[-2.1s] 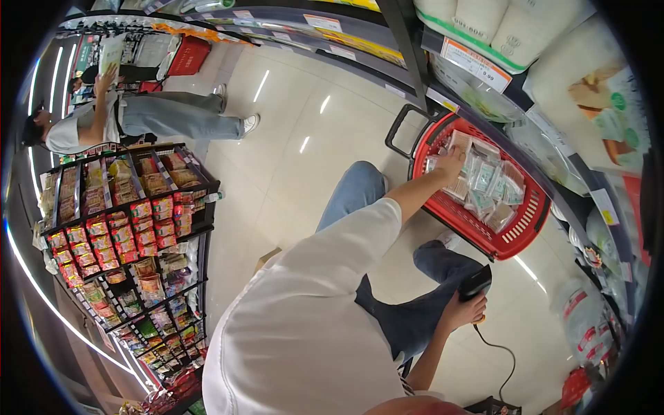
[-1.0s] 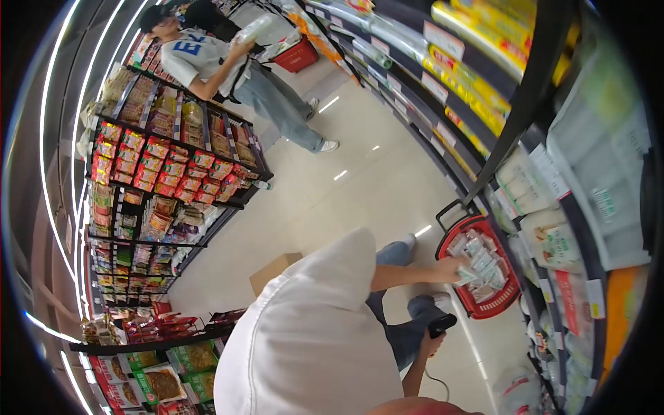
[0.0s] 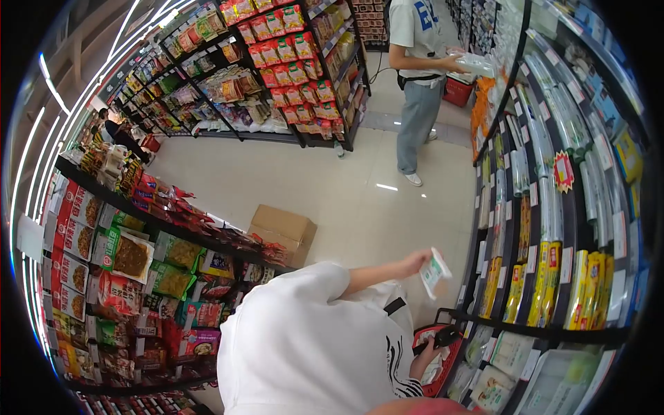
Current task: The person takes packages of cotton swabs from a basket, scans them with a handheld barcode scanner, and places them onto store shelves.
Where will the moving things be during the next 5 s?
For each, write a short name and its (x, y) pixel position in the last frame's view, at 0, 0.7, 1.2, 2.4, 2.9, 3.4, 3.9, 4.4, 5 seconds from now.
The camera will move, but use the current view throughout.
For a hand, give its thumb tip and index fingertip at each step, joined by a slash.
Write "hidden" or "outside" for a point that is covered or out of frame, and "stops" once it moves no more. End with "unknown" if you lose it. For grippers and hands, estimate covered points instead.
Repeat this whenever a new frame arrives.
black handheld barcode scanner: (445, 337) (455, 308) (454, 316) (484, 357) (477, 372) (483, 390) (483, 395) (469, 349) (470, 348)
green-labeled cotton swab pack: (435, 273) (417, 157) (423, 123) (521, 288) (520, 307) (497, 340) (495, 336) (503, 313) (513, 308)
left hand: (430, 260)/(442, 257) (417, 111)/(429, 118) (423, 96)/(442, 101) (513, 275)/(517, 272) (504, 308)/(517, 300) (475, 352)/(489, 349) (491, 325)/(493, 328) (497, 307)/(500, 309) (498, 307)/(501, 309)
right hand: (431, 336)/(438, 335) (441, 307)/(447, 307) (442, 312)/(449, 314) (473, 345)/(474, 347) (469, 354)/(475, 356) (479, 364)/(485, 372) (478, 371)/(485, 376) (456, 334)/(469, 336) (456, 341)/(468, 336)

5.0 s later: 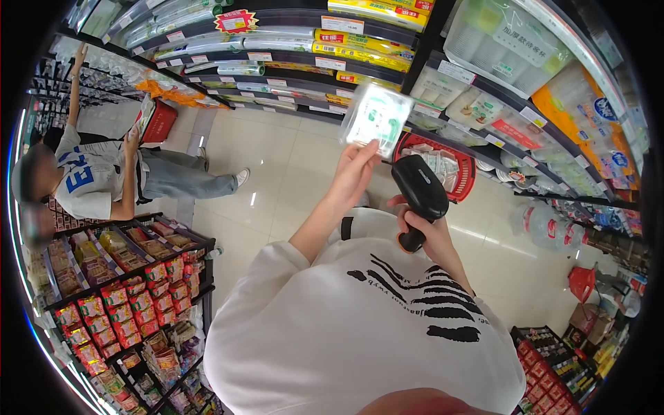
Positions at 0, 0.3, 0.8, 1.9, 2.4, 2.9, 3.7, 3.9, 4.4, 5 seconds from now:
black handheld barcode scanner: (419, 190) (445, 193) (519, 199) (553, 205) (501, 173) (452, 165) (460, 255) (455, 260) (459, 256) (463, 253)
green-labeled cotton swab pack: (377, 119) (402, 118) (527, 82) hidden hidden hidden hidden hidden hidden hidden
left hand: (372, 143)/(376, 134) (410, 146)/(403, 129) (509, 84)/(504, 54) unknown
right hand: (406, 214)/(403, 189) (432, 217)/(422, 196) (513, 201)/(507, 199) (549, 206)/(544, 205) (500, 167)/(496, 168) (448, 162)/(444, 166) (453, 263)/(460, 259) (450, 267)/(459, 263) (452, 262)/(463, 257) (454, 259)/(466, 253)

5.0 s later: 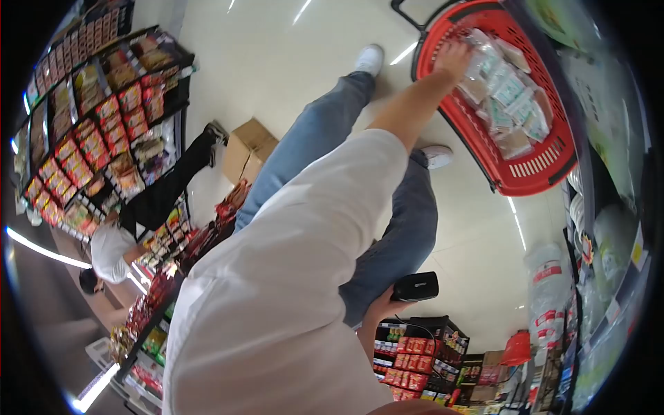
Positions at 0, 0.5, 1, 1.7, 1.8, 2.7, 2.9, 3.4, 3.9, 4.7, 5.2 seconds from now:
black handheld barcode scanner: (415, 287) (424, 284) (423, 282) (415, 287) (413, 289) (304, 177) (225, 126) (117, 59) (97, 28) (108, 1) (141, 42)
green-labeled cotton swab pack: (513, 143) (513, 143) (513, 143) (520, 147) (524, 150) (93, 39) hidden (80, 188) (31, 162) hidden hidden
left hand: (461, 66)/(466, 53) (486, 101)/(505, 84) (504, 120)/(505, 114) (502, 154)/(513, 145) (508, 168)/(519, 157) unknown
right hand: (395, 284)/(420, 290) (402, 279)/(427, 288) (403, 278)/(428, 287) (394, 286)/(418, 290) (391, 288)/(415, 291) (286, 217)/(327, 186) (175, 142)/(196, 88) (119, 86)/(130, 53) (95, 53)/(108, 25) (97, 36)/outside (136, 97)/(162, 40)

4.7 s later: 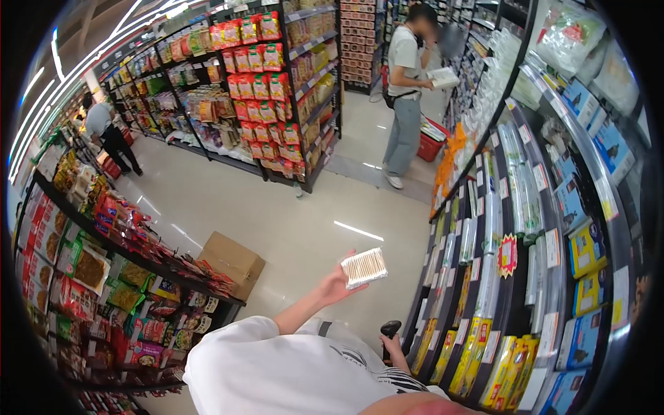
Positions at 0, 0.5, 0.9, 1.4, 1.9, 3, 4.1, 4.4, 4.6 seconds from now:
black handheld barcode scanner: (390, 331) (371, 360) (373, 384) outside hidden hidden hidden hidden hidden
green-labeled cotton swab pack: (364, 268) (349, 279) (393, 323) (312, 396) (338, 385) outside (253, 403) (266, 352) (312, 359)
left hand: (348, 278)/(357, 256) (330, 259)/(351, 264) (376, 298)/(395, 301) (341, 392)/(339, 399) (375, 384)/(357, 391) outside (180, 409)/(174, 414) (184, 369)/(187, 384) (238, 374)/(257, 365)
right hand: (380, 336)/(388, 334) (359, 363)/(369, 362) (356, 383)/(365, 383) outside unknown

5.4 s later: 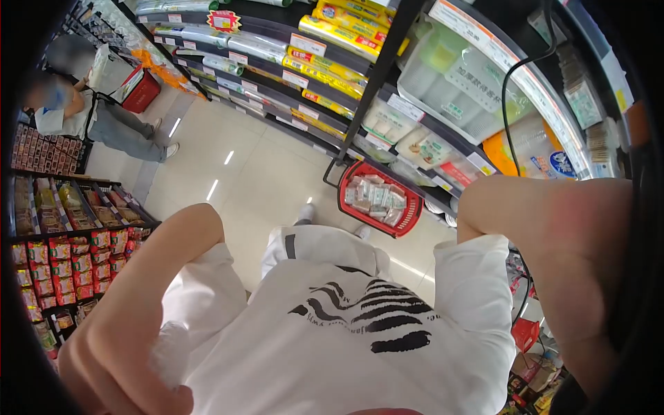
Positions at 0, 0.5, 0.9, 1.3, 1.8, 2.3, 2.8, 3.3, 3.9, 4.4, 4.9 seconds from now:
black handheld barcode scanner: hidden (631, 263) (420, 169) (411, 184) (422, 162) (428, 175) (437, 192) (406, 177) (428, 180) (441, 211) (489, 241)
green-labeled cotton swab pack: (168, 358) (220, 392) (314, 127) (334, 139) (365, 161) (375, 165) (344, 154) (352, 156) (380, 192) (397, 153) (496, 190)

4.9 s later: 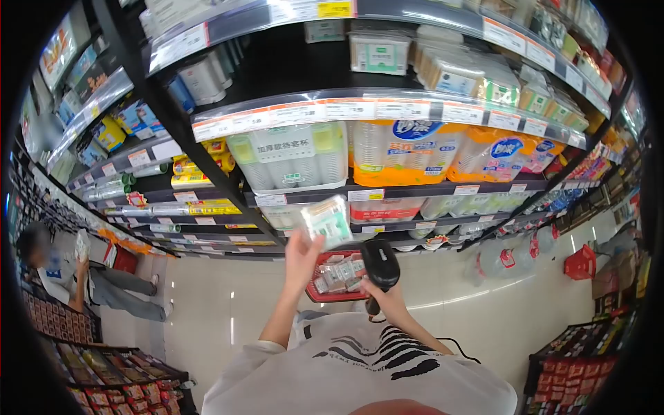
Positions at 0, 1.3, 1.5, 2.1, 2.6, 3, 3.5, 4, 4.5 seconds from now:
black handheld barcode scanner: (380, 265) (416, 280) (408, 283) (433, 288) (415, 326) (404, 356) (368, 338) (362, 326) (365, 334)
green-labeled cotton swab pack: (327, 222) (404, 60) (402, 61) (429, 71) (429, 71) hidden hidden hidden hidden
left hand: (318, 237)/(313, 223) (399, 71)/(392, 29) (400, 66)/(373, 19) outside outside (370, 324)/(376, 326) (306, 302)/(302, 304) (336, 271)/(335, 272) (354, 270)/(352, 272)
right hand: (362, 284)/(362, 274) (399, 294)/(399, 287) (392, 297)/(395, 289) (420, 287)/(426, 289) (409, 342)/(416, 327) (390, 361)/(397, 359) (352, 342)/(374, 341) (351, 329)/(368, 327) (353, 335)/(370, 335)

